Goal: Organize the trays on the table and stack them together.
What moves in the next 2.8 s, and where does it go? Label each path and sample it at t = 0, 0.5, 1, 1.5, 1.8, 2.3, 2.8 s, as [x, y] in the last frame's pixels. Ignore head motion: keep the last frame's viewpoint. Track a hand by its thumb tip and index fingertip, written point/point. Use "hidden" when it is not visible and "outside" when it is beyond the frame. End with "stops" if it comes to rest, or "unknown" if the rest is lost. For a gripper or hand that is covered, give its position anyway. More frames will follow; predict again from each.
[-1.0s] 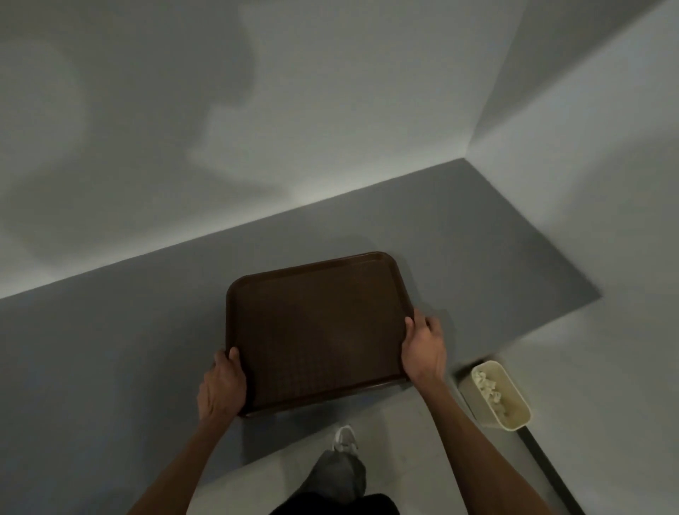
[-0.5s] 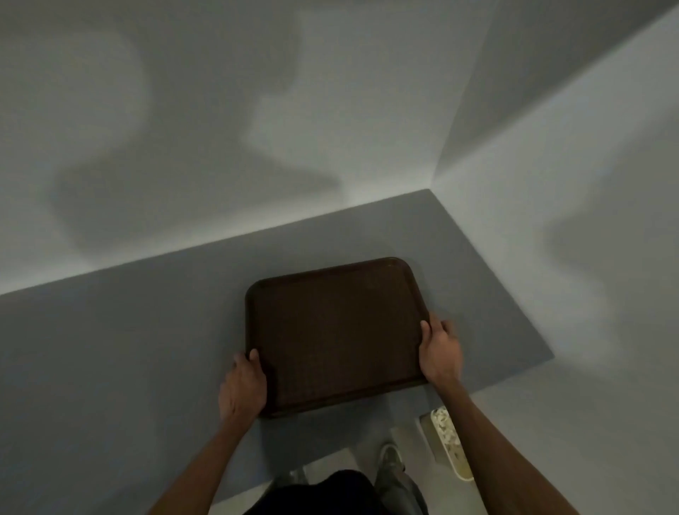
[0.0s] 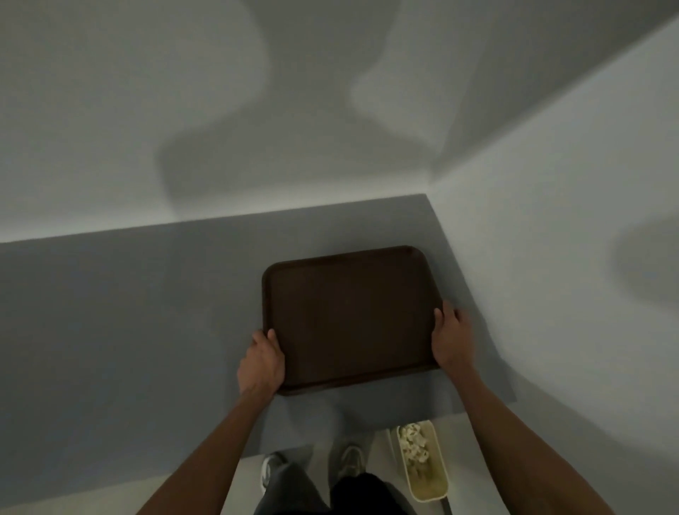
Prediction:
stack of brown plastic trays: [352, 316] [365, 311] [366, 291] [372, 257] [374, 243] [378, 234] [379, 234]
left hand: [272, 333]/[268, 348] [344, 393]/[339, 353] [340, 364]/[344, 332] [346, 320]/[353, 292] [350, 302]/[356, 276] [352, 291]/[359, 265] [342, 283]/[301, 264]
right hand: [441, 312]/[446, 308] [381, 379]/[386, 340] [395, 352]/[389, 323] [397, 309]/[391, 284] [398, 292]/[392, 268] [400, 281]/[395, 258] [403, 283]/[399, 264]

